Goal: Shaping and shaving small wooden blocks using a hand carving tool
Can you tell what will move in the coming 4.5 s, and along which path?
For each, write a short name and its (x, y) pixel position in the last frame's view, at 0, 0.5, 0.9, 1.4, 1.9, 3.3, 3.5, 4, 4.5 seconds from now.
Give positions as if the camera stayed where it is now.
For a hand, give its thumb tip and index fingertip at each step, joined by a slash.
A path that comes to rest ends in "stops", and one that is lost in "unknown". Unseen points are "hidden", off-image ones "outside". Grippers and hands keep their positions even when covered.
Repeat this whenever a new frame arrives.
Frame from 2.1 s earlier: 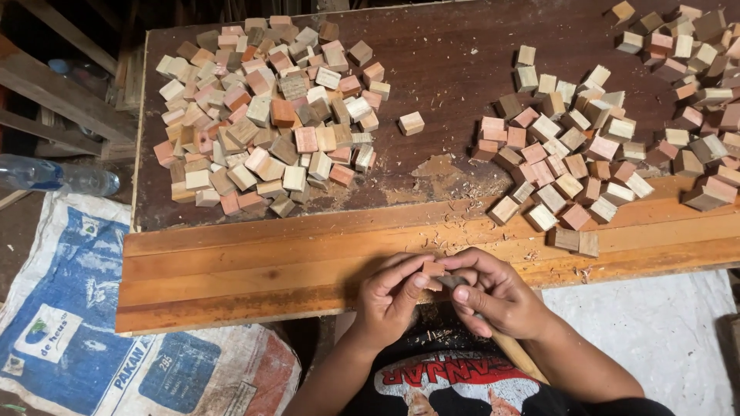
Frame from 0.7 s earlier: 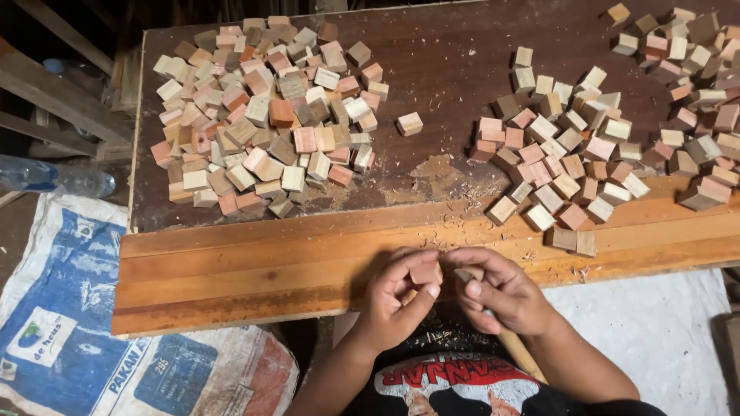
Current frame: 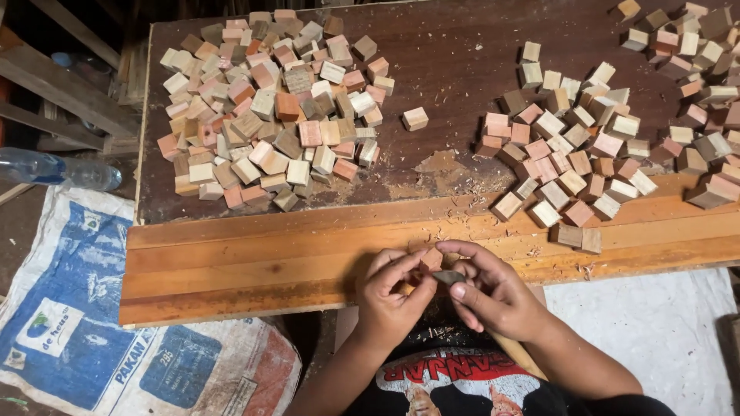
carving knife with long wooden handle: (504, 341) (505, 333) (504, 340) (508, 338) (503, 334) (503, 336) (510, 331) (539, 292) (496, 196)
reddish-pink wooden block: (430, 260) (434, 269) (433, 266) (438, 273) (429, 261) (435, 274) (440, 280) (432, 221) (422, 189)
left hand: (429, 279)/(424, 253) (441, 279)/(431, 260) (434, 281)/(430, 254) (439, 286)/(435, 259) (437, 279)/(426, 246) (428, 280)/(432, 256) (432, 285)/(439, 267) (417, 226)/(422, 197) (414, 107)/(417, 117)
right hand: (453, 287)/(437, 245) (458, 281)/(439, 255) (460, 289)/(440, 258) (469, 285)/(448, 253) (463, 285)/(447, 263) (463, 285)/(443, 265) (476, 276)/(458, 254) (499, 210)/(487, 171) (428, 95)/(425, 83)

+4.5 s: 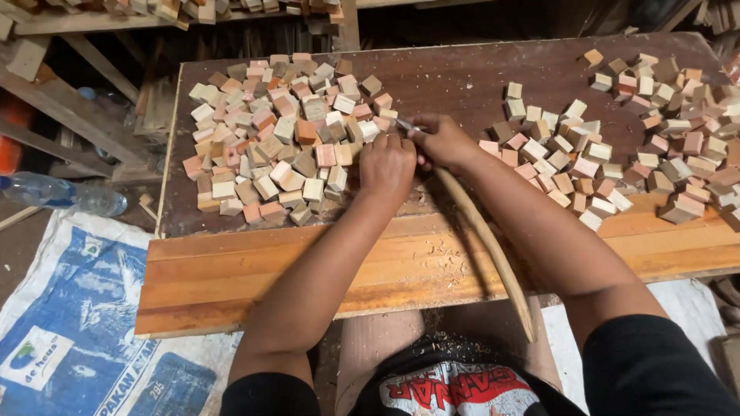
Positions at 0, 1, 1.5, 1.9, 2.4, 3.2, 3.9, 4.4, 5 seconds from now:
carving knife with long wooden handle: (476, 220) (550, 320) (500, 339) (501, 344) (499, 347) (488, 326) (500, 297) (498, 301) (496, 310)
reddish-pink wooden block: (409, 212) (393, 167) stops
brown wooden block: (501, 132) (504, 141) (434, 255) (435, 257) (437, 264) (421, 247) (446, 239) (438, 226) (447, 237)
left hand: (399, 142)/(402, 151) (486, 160)/(490, 136) (442, 273)/(426, 266) (435, 279)/(422, 268) (435, 283)/(426, 266) (426, 277)/(420, 257) (437, 282)/(434, 255) (439, 269)/(428, 234) (447, 288)/(430, 251)
right hand: (411, 133)/(408, 123) (534, 258)/(514, 229) (449, 287)/(436, 247) (447, 292)/(434, 252) (448, 297)/(431, 260) (445, 280)/(424, 253) (461, 259)/(441, 246) (462, 266)/(442, 232) (455, 275)/(438, 258)

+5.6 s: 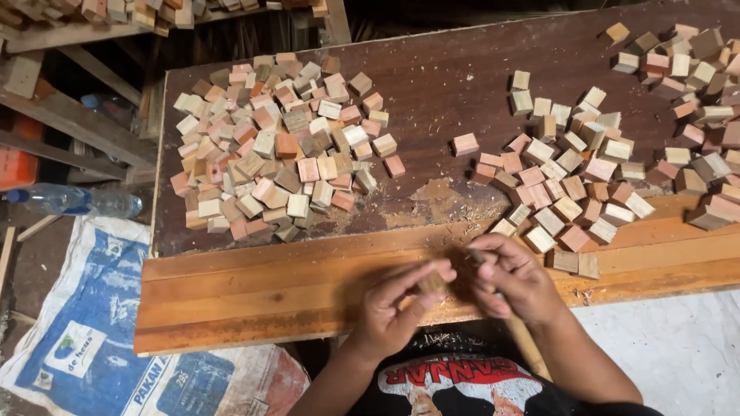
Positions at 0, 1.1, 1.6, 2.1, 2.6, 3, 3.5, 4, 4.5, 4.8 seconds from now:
carving knife with long wooden handle: (518, 329) (503, 344) (506, 345) (508, 344) (499, 350) (499, 349) (502, 350) (503, 348) (511, 343) (503, 345)
brown wooden block: (431, 283) (435, 274) (430, 279) (420, 273) (428, 272) (432, 273) (433, 279) (436, 289) (440, 288) (431, 274)
left hand: (437, 295)/(434, 264) (433, 293)/(424, 268) (435, 293)/(424, 251) (430, 285)/(419, 255) (429, 290)/(421, 258) (435, 291)/(424, 259) (432, 300)/(423, 270) (436, 304)/(431, 274) (435, 304)/(434, 270) (438, 297)/(419, 262)
right hand: (487, 268)/(469, 251) (460, 297)/(438, 270) (466, 292)/(444, 263) (467, 286)/(447, 249) (448, 300)/(429, 262) (448, 294)/(431, 257) (461, 301)/(436, 259) (467, 299)/(444, 275) (478, 288)/(459, 266) (464, 295)/(443, 263)

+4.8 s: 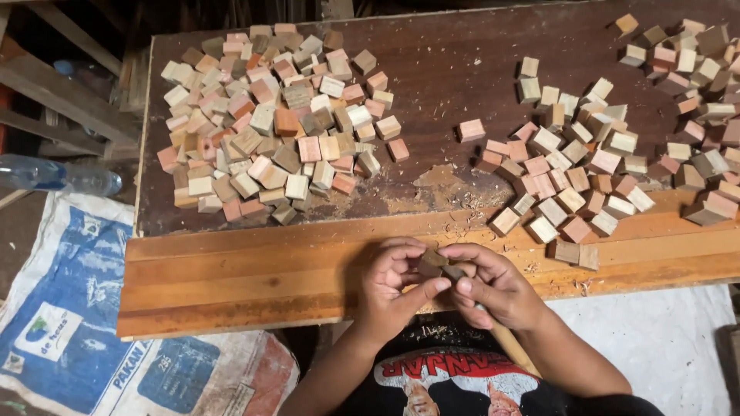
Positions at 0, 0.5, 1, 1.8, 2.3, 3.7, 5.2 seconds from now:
carving knife with long wooden handle: (502, 334) (510, 324) (500, 340) (499, 334) (497, 335) (529, 279) (533, 334)
brown wooden block: (431, 263) (440, 281) (433, 264) (432, 267) (430, 266) (387, 214) (397, 153)
salmon-pink wooden block: (471, 131) (471, 131) (471, 131) (471, 131) (471, 131) (471, 131) (468, 256)
left hand: (438, 286)/(419, 250) (440, 302)/(431, 276) (436, 287)/(427, 256) (432, 289)/(424, 260) (428, 276)/(430, 248) (384, 224)/(382, 197) (458, 271)/(453, 243)
right hand: (463, 285)/(443, 252) (475, 267)/(458, 243) (456, 291)/(434, 254) (456, 285)/(437, 259) (454, 283)/(433, 248) (482, 191)/(469, 161) (494, 276)/(472, 239)

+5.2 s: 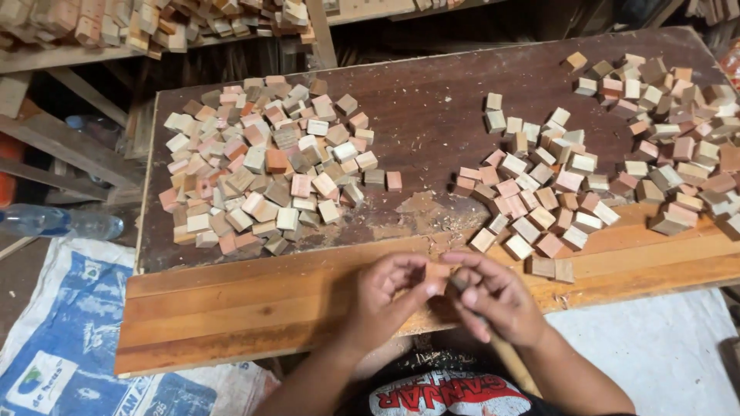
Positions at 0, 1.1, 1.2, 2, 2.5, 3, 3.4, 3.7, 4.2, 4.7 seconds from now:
carving knife with long wooden handle: (502, 347) (492, 359) (498, 355) (487, 359) (482, 365) (483, 364) (483, 361) (483, 360) (484, 356) (489, 347)
salmon-pink wooden block: (437, 274) (419, 296) (421, 306) (411, 294) (410, 295) (413, 296) (411, 292) (412, 291) (408, 291) (412, 301)
left hand: (431, 289)/(425, 262) (419, 307)/(413, 285) (422, 315)/(416, 291) (418, 305)/(413, 278) (417, 316)/(406, 287) (418, 317)/(407, 288) (408, 306)/(408, 280) (408, 307)/(410, 282) (423, 309)/(408, 277) (426, 317)/(411, 290)
right hand: (464, 292)/(441, 257) (447, 312)/(426, 278) (456, 299)/(436, 270) (446, 309)/(428, 282) (435, 319)/(414, 282) (438, 318)/(419, 286) (444, 306)/(421, 272) (442, 311)/(420, 284) (444, 308)/(424, 286) (453, 295)/(431, 271)

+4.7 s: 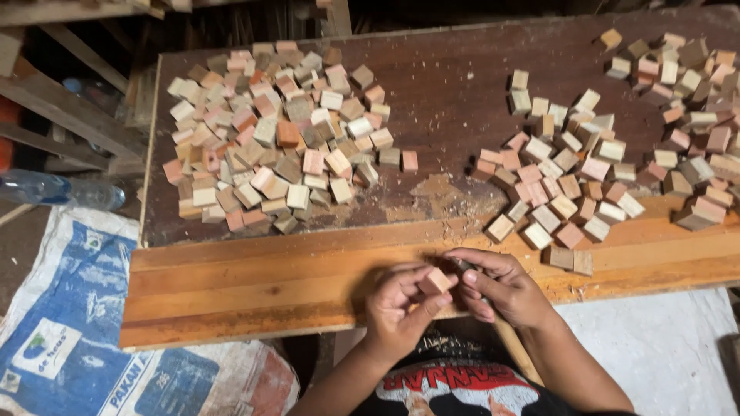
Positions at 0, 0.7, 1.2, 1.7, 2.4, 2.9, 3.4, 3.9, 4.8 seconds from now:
carving knife with long wooden handle: (506, 332) (504, 347) (506, 340) (507, 337) (510, 341) (513, 329) (511, 337) (504, 345) (507, 343)
salmon-pink wooden block: (435, 282) (439, 272) (438, 271) (447, 289) (447, 282) (439, 276) (448, 278) (440, 265) (442, 265)
left hand: (444, 300)/(429, 271) (437, 292)/(432, 264) (437, 288)/(435, 263) (445, 305)/(442, 276) (446, 297)/(441, 266) (422, 283)/(433, 252) (446, 293)/(446, 260) (441, 285)/(431, 270) (443, 287)/(431, 270)
right hand: (470, 279)/(449, 254) (458, 297)/(439, 259) (464, 295)/(444, 258) (471, 287)/(449, 266) (473, 290)/(454, 270) (483, 277)/(465, 245) (474, 283)/(455, 245) (455, 292)/(443, 254) (457, 291)/(443, 250)

